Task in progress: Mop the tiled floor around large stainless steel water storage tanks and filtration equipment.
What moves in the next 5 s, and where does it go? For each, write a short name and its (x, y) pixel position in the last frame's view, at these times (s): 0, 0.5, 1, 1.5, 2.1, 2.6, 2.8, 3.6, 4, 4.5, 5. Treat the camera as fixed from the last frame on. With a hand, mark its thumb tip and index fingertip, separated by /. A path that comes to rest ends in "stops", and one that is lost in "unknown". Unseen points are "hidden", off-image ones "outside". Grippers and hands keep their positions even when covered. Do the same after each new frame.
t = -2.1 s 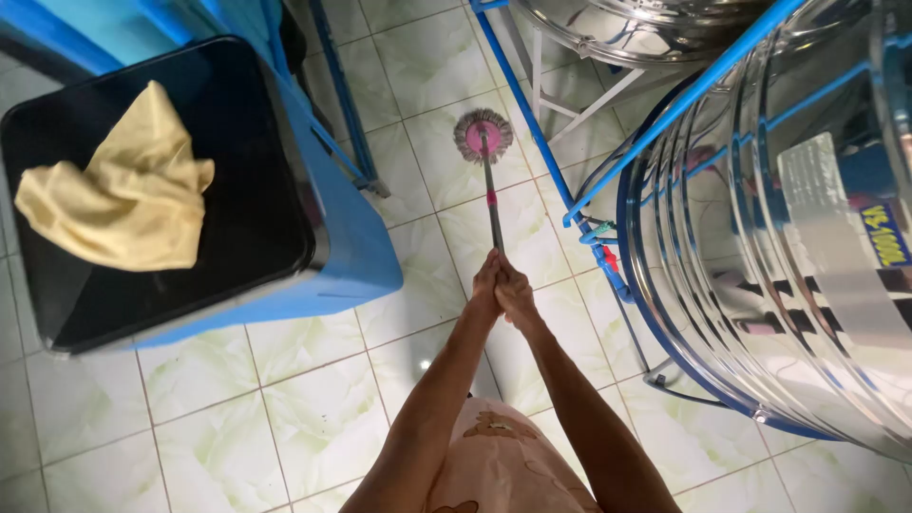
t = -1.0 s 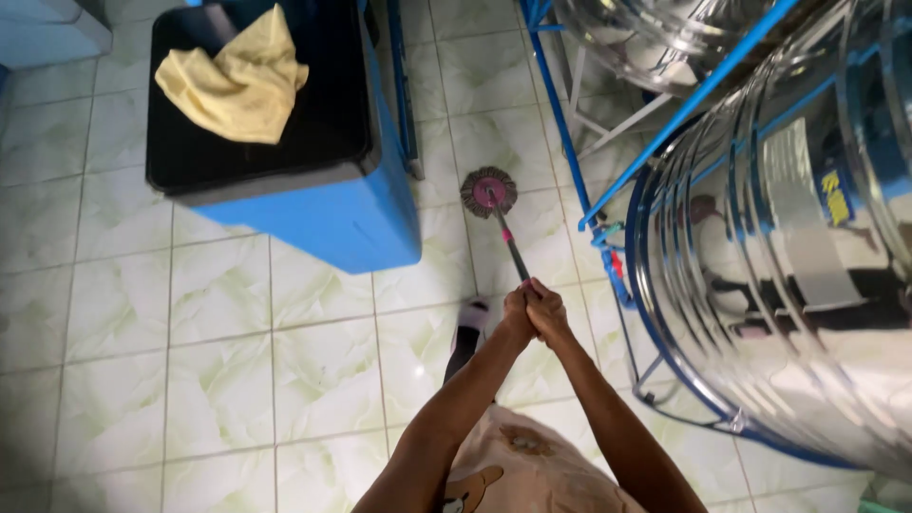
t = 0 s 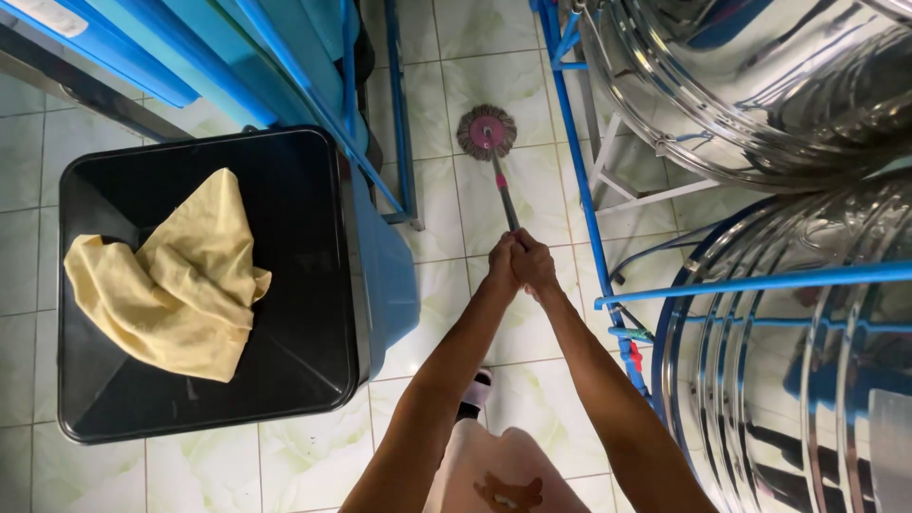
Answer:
pink spin mop with metal handle: (502, 182) (497, 192) (491, 236) (514, 248) (500, 189) (490, 200) (490, 260) (427, 340) (393, 363) (348, 411) (390, 380)
left hand: (510, 237)/(518, 235) (497, 257)/(506, 251) (508, 298)/(516, 292) (537, 300)/(549, 315) (519, 252)/(531, 259) (518, 267)/(516, 262) (518, 325)/(528, 330) (457, 386)/(468, 401) (388, 438)/(395, 456) (266, 485)/(273, 468) (297, 434)/(313, 427)
right hand: (513, 241)/(507, 240) (505, 272)/(509, 255) (514, 321)/(516, 297) (545, 319)/(543, 306) (527, 259)/(529, 249) (521, 284)/(521, 267) (520, 362)/(523, 338) (436, 454)/(441, 423) (404, 438)/(411, 427) (309, 427)/(305, 435) (344, 395)/(342, 404)

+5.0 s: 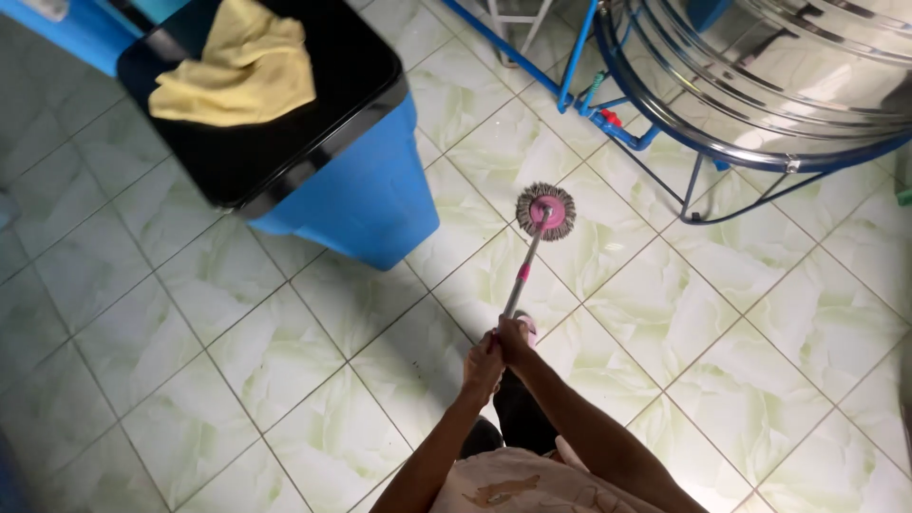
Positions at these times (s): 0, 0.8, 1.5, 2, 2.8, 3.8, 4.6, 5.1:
pink spin mop with metal handle: (524, 271) (533, 194) (528, 245) (544, 211) (568, 172) (529, 280) (562, 354) (583, 395)
left hand: (497, 336)/(501, 331) (503, 252)/(498, 244) (515, 308)/(510, 285) (520, 281)/(519, 254) (538, 241)/(540, 214) (493, 350)/(497, 319) (525, 424)/(526, 386) (552, 460)/(551, 421)
right hand: (493, 323)/(497, 331) (516, 261)/(511, 266) (503, 328)/(510, 314) (510, 292)/(514, 284) (526, 246)/(532, 246) (473, 375)/(481, 366) (513, 451)/(520, 438) (548, 500)/(552, 480)

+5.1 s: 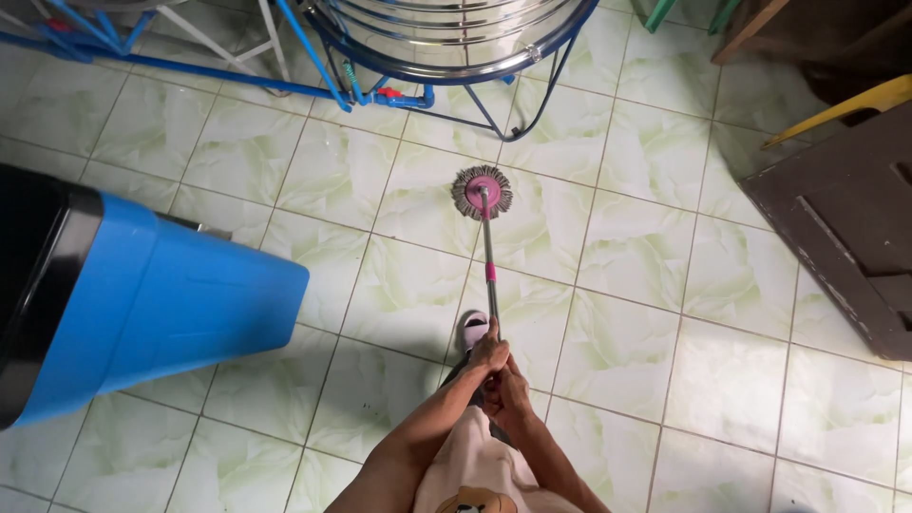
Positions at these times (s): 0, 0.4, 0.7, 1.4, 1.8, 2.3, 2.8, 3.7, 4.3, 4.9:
pink spin mop with metal handle: (490, 272) (496, 213) (510, 197) (498, 242) (452, 211) (401, 162) (466, 221) (357, 197) (407, 251) (380, 242)
left hand: (504, 341)/(488, 314) (511, 281)/(494, 258) (526, 255)/(504, 246) (540, 271)/(536, 270) (503, 234)/(499, 236) (461, 192)/(455, 182) (541, 218)/(532, 213) (408, 196)/(399, 196) (467, 257)/(456, 260) (435, 245)/(426, 248)
right hand: (500, 359)/(497, 345) (508, 285)/(504, 282) (528, 254)/(517, 259) (567, 279)/(558, 280) (524, 236)/(514, 233) (465, 175)/(459, 183) (549, 211)/(539, 214) (409, 192)/(410, 195) (468, 249)/(460, 252) (437, 239)/(430, 241)

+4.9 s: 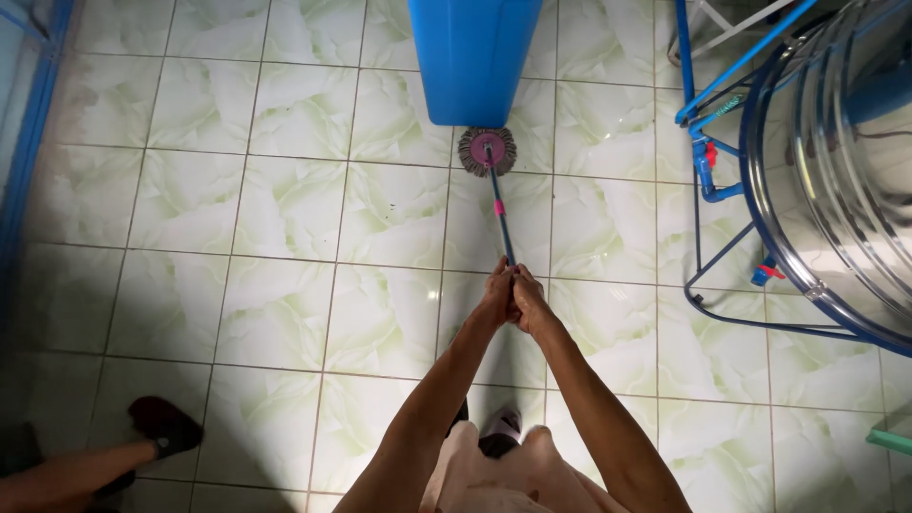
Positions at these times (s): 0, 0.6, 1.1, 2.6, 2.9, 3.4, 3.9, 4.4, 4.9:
pink spin mop with metal handle: (499, 208) (494, 218) (481, 223) (467, 428) (523, 371) (532, 351) (463, 342) (464, 333) (559, 283)
left hand: (511, 268)/(507, 257) (500, 288)/(497, 276) (488, 298)/(486, 284) (447, 502)/(453, 478) (499, 434)/(506, 422) (498, 404)/(503, 388) (407, 401)/(405, 405) (392, 374)/(386, 385) (493, 314)/(493, 321)
right hand: (515, 271)/(512, 262) (505, 296)/(507, 284) (492, 301)/(491, 292) outside (498, 461)/(503, 446) (494, 425)/(495, 418) (427, 359)/(444, 366) (413, 351)/(408, 354) (507, 299)/(508, 301)

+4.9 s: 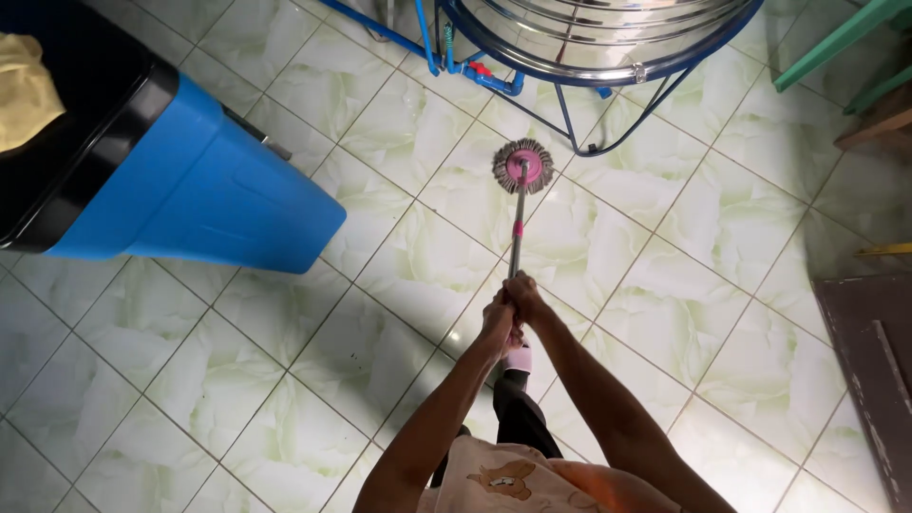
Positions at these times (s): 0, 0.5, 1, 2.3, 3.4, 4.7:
pink spin mop with metal handle: (519, 229) (521, 266) (523, 352) (768, 196) (908, 32) outside
left hand: (510, 301)/(517, 305) (499, 340)/(505, 349) (480, 420)/(483, 422) (754, 266)/(746, 262) outside/(909, 107) outside
right hand: (504, 281)/(507, 282) (499, 322)/(503, 320) (487, 390)/(476, 404) (760, 266)/(751, 259) outside outside

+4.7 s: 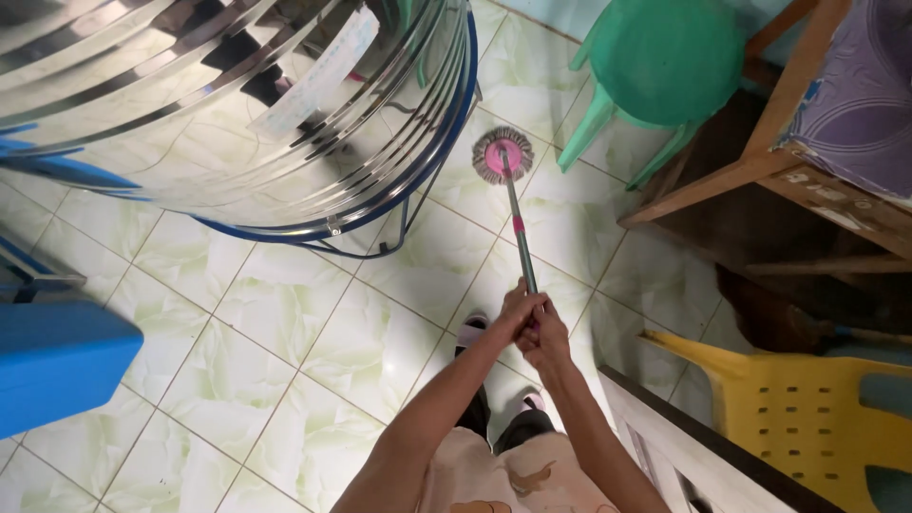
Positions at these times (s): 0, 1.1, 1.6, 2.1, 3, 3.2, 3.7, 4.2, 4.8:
pink spin mop with metal handle: (519, 225) (482, 301) (471, 236) (472, 325) (496, 377) (499, 347) (474, 354) (464, 459) outside
left hand: (543, 292)/(534, 283) (528, 381)/(501, 359) (509, 313)/(488, 299) (526, 409)/(505, 396) (554, 474)/(548, 469) (553, 434)/(534, 424) (500, 447)/(496, 432) outside outside
right hand: (539, 302)/(535, 290) (530, 398)/(522, 380) (505, 330)/(501, 313) (528, 439)/(524, 413) (551, 494)/(549, 473) (549, 461)/(548, 441) (527, 439)/(522, 429) outside/(466, 505) outside

